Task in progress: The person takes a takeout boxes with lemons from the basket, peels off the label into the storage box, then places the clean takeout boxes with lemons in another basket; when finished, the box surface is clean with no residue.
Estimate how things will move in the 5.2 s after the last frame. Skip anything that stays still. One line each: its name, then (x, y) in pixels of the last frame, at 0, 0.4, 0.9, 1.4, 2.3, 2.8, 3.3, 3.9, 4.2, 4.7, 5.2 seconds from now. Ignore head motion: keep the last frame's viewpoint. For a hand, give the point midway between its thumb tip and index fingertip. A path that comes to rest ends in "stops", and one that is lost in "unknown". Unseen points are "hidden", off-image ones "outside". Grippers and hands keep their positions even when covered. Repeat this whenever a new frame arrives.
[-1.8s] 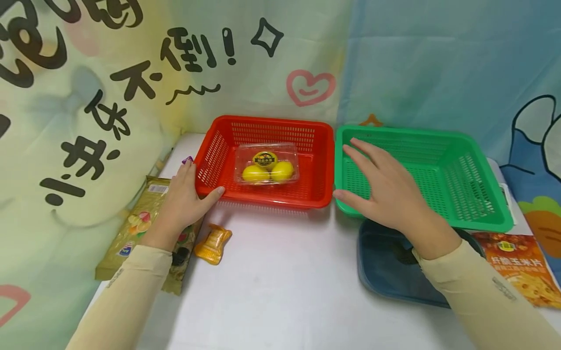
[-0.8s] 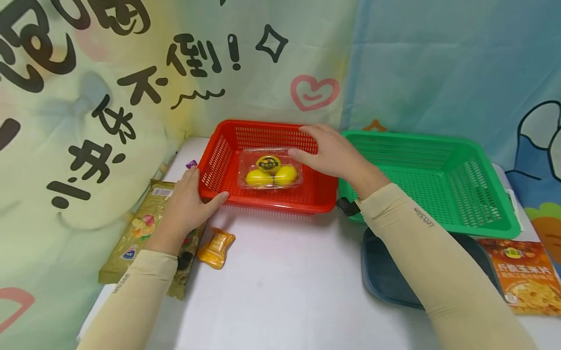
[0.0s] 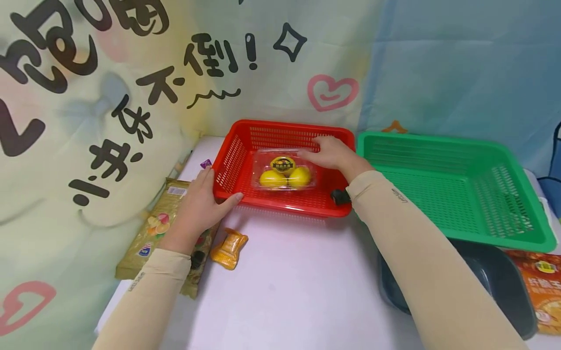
clear plastic takeout box with lemons: (284, 170) (284, 170) (284, 170) (281, 170) (281, 168) (283, 158) (293, 153) (318, 198) (327, 232) (323, 273) (314, 285)
round black and yellow label sticker: (282, 164) (282, 164) (282, 164) (280, 165) (277, 163) (279, 153) (290, 147) (314, 196) (322, 231) (319, 273) (309, 284)
right hand: (313, 149) (309, 157) (309, 163) (307, 165) (303, 157) (309, 150) (326, 143) (354, 182) (362, 213) (357, 248) (346, 263)

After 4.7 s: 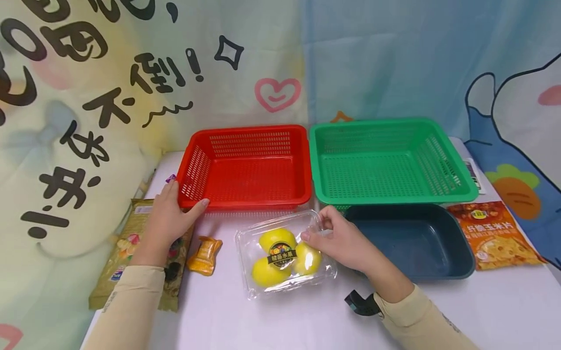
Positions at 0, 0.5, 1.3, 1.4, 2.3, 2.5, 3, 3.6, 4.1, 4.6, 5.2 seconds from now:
clear plastic takeout box with lemons: (285, 255) (279, 268) stops
round black and yellow label sticker: (281, 256) (274, 269) (273, 268) (274, 268) (271, 262) stops
left hand: (202, 190) (204, 189) (203, 188) (202, 188) (223, 217) (235, 234) (252, 260) (253, 265) stops
right hand: (316, 228) (309, 244) (305, 244) (306, 243) (305, 238) (305, 238) (305, 238) (304, 238) (305, 238) (297, 228) (268, 255)

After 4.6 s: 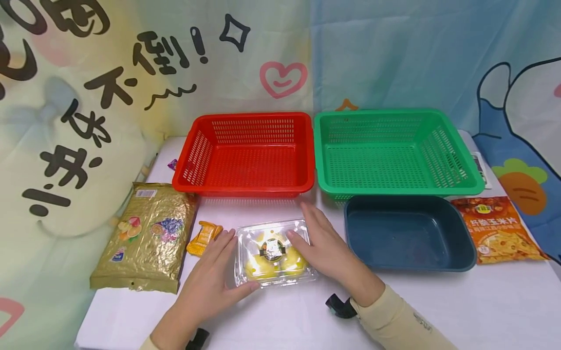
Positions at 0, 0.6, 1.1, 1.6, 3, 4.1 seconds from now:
right hand: (300, 217) (270, 243) (267, 253) (268, 252) (273, 251) (279, 250)

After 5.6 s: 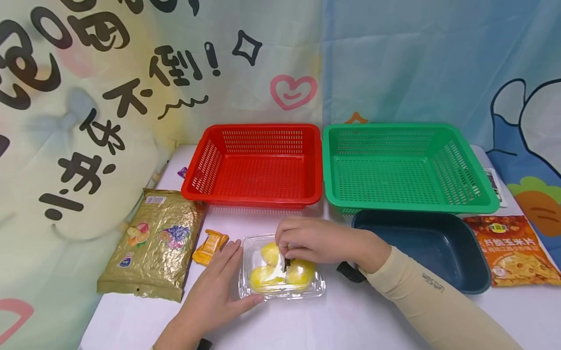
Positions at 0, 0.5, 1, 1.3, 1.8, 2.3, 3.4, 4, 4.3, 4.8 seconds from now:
round black and yellow label sticker: (288, 263) (291, 261) (295, 259) (302, 253) (339, 235) (370, 239) (388, 257) (383, 254) stops
right hand: (292, 256) (297, 254) (303, 251) (316, 243) (351, 227) (378, 231) (388, 247) (381, 245) stops

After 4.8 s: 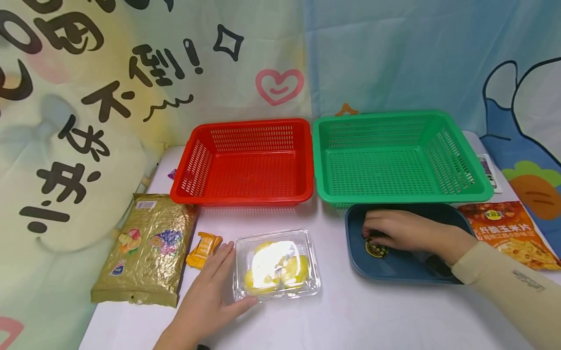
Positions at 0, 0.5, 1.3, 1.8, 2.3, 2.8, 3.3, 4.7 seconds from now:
right hand: (374, 240) (382, 244) (379, 235) (414, 200) (461, 176) (474, 177) stops

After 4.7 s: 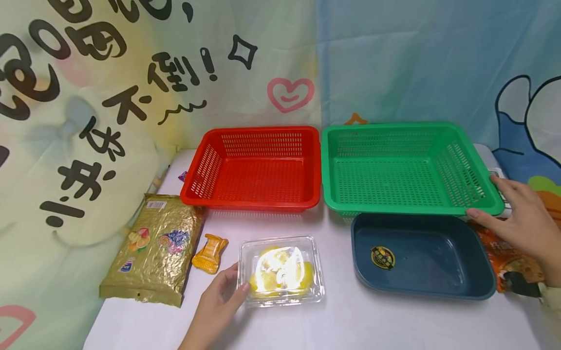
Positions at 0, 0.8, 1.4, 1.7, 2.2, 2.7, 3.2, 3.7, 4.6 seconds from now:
clear plastic takeout box with lemons: (281, 271) (283, 271) (284, 272) (284, 269) (286, 250) (305, 214) (334, 182) (365, 162) (393, 163)
left hand: (256, 274) (257, 271) (256, 270) (255, 265) (255, 246) (271, 209) (301, 173) (333, 148) (369, 143)

